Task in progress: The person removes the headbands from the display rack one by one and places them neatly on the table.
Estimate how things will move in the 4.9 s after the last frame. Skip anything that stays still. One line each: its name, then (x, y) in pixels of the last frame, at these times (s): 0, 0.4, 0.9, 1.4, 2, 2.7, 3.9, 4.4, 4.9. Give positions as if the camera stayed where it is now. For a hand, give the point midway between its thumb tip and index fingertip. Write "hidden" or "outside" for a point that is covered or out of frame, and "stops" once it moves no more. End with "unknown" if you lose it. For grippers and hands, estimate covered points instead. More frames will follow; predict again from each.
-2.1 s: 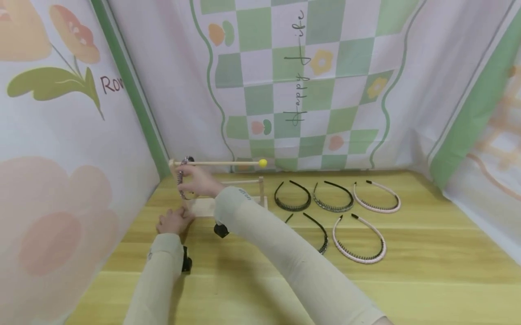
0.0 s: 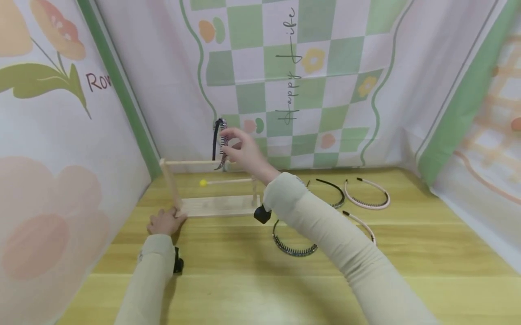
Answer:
black toothed headband with pinkish beads: (221, 143) (236, 141) (258, 140) (280, 142) (324, 155) (368, 169) (401, 207) (403, 225) (403, 233)
right hand: (232, 141) (248, 139) (271, 137) (294, 139) (341, 154) (383, 168) (418, 208) (427, 236) (421, 247)

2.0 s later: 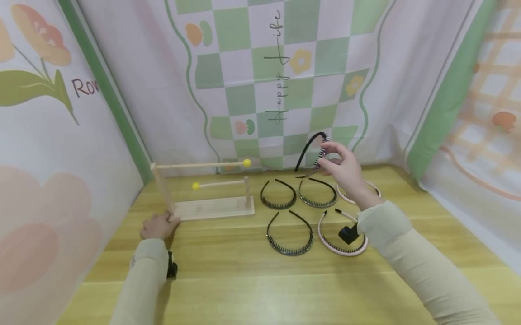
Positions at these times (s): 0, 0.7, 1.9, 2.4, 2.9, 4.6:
black toothed headband with pinkish beads: (313, 153) (356, 167) (390, 202) (393, 220) (394, 228) (393, 229)
right hand: (330, 152) (371, 165) (407, 203) (416, 230) (411, 241) unknown

